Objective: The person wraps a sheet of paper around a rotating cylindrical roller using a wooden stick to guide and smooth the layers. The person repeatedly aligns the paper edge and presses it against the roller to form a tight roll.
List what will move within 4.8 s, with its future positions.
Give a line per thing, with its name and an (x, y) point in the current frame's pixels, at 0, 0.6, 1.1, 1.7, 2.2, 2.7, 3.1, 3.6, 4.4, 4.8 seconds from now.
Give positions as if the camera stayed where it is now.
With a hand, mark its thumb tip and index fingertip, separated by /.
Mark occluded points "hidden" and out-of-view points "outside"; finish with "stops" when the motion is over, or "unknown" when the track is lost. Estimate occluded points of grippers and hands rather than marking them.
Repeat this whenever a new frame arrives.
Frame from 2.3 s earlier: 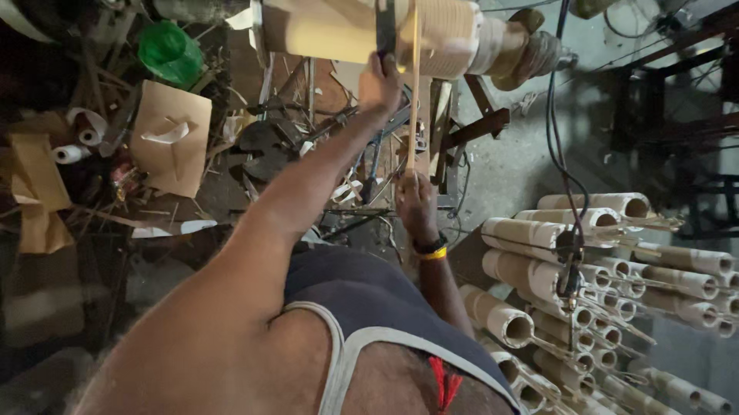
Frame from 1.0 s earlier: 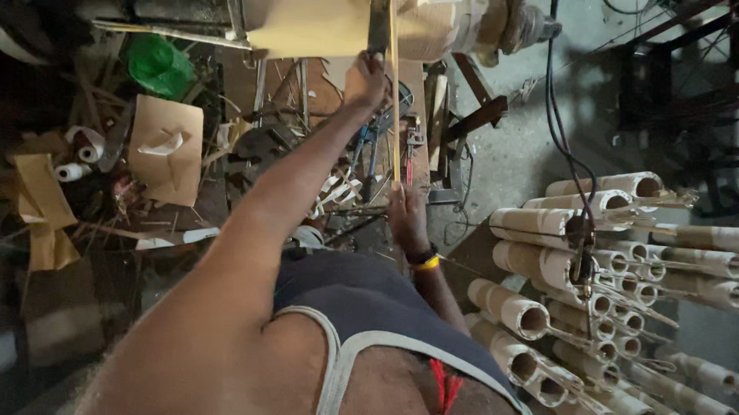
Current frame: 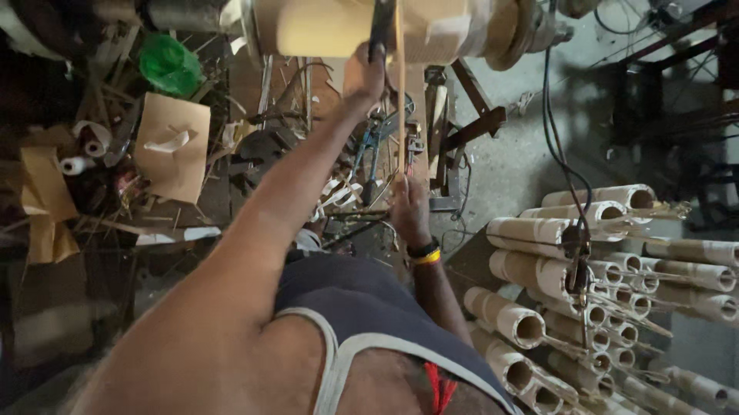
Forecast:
dark flat metal bar: (380, 23) (379, 23) (365, 30) (364, 22) (381, 23) (358, 27) (357, 26) (382, 23) (376, 33) (377, 29)
left hand: (381, 39)/(383, 49) (381, 37)/(379, 46) (380, 41)/(380, 51) (381, 39)/(382, 46) (378, 39)/(379, 51) (372, 52)/(375, 57) (370, 49)/(372, 51) (380, 45)/(379, 47) (377, 60)/(378, 72) (376, 59)/(378, 69)

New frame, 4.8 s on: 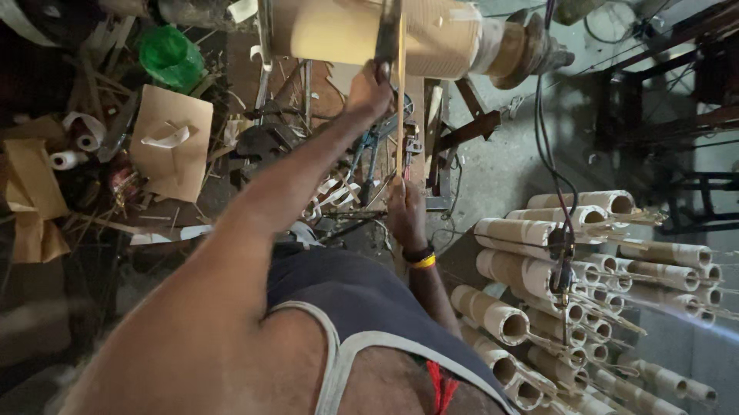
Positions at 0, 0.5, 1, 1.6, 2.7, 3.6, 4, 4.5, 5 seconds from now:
dark flat metal bar: (387, 31) (385, 23) (374, 31) (366, 32) (388, 30) (372, 23) (369, 17) (348, 27) (360, 36)
long thin tan strip: (401, 95) (401, 88) (400, 87) (400, 90) (401, 86) (384, 110) (381, 109) stops
left hand: (384, 61)/(385, 71) (382, 51)/(381, 62) (388, 53)/(385, 54) (374, 51)/(376, 59) (382, 63)/(379, 65) (369, 53)/(370, 60) (363, 51)/(363, 55) (354, 50)/(353, 61) (363, 57)/(358, 64)
right hand: (398, 184)/(394, 195) (399, 173)/(393, 190) (397, 178)/(389, 192) (396, 181)/(390, 191) (399, 177)/(392, 192) (382, 191)/(376, 200) (377, 199)/(374, 214) (374, 203)/(370, 216) (374, 200)/(368, 212)

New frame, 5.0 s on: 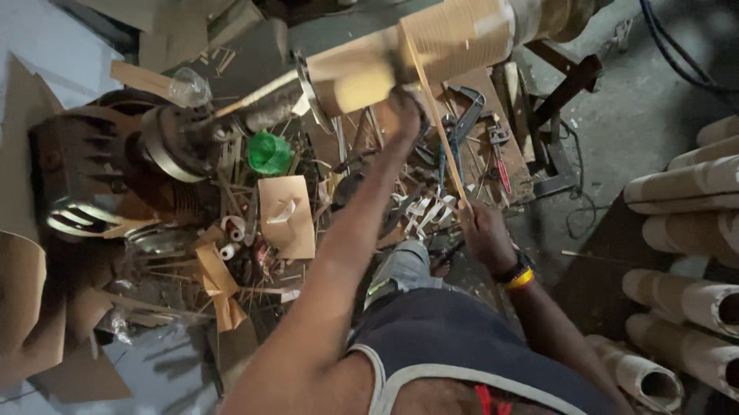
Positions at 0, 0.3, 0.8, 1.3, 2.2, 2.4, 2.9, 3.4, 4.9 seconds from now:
dark flat metal bar: (400, 60) (396, 45) (370, 49) (400, 51) (390, 43) (391, 41) (369, 53) (397, 45) (400, 49)
long thin tan strip: (435, 115) (435, 112) (429, 105) (431, 104) (428, 107) (425, 100) (427, 104) (428, 108) (428, 99)
left hand: (409, 77)/(408, 85) (405, 76)/(407, 86) (399, 70)/(404, 77) (403, 83)/(408, 90) (397, 75)/(402, 81) (394, 81)/(397, 82) (401, 83)/(406, 93) (405, 85)/(410, 92) (408, 73)/(412, 81)
right hand: (465, 205)/(464, 219) (461, 194)/(465, 209) (457, 191)/(459, 203) (451, 177)/(453, 191) (449, 180)/(452, 194) (447, 177)/(450, 194) (456, 192)/(459, 211) (455, 191)/(457, 207) (458, 173)/(456, 188)

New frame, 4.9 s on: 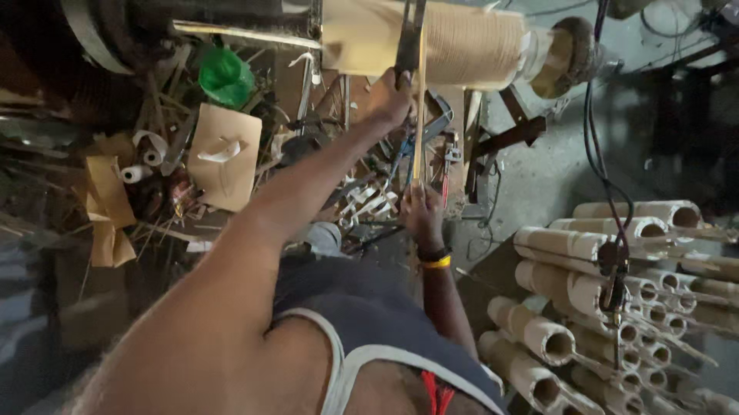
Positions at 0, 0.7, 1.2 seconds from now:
left hand: (407, 66)/(406, 74) (405, 66)/(407, 73) (401, 51)/(402, 60)
right hand: (420, 182)/(412, 194) (419, 199)/(410, 212) (423, 202)/(415, 219)

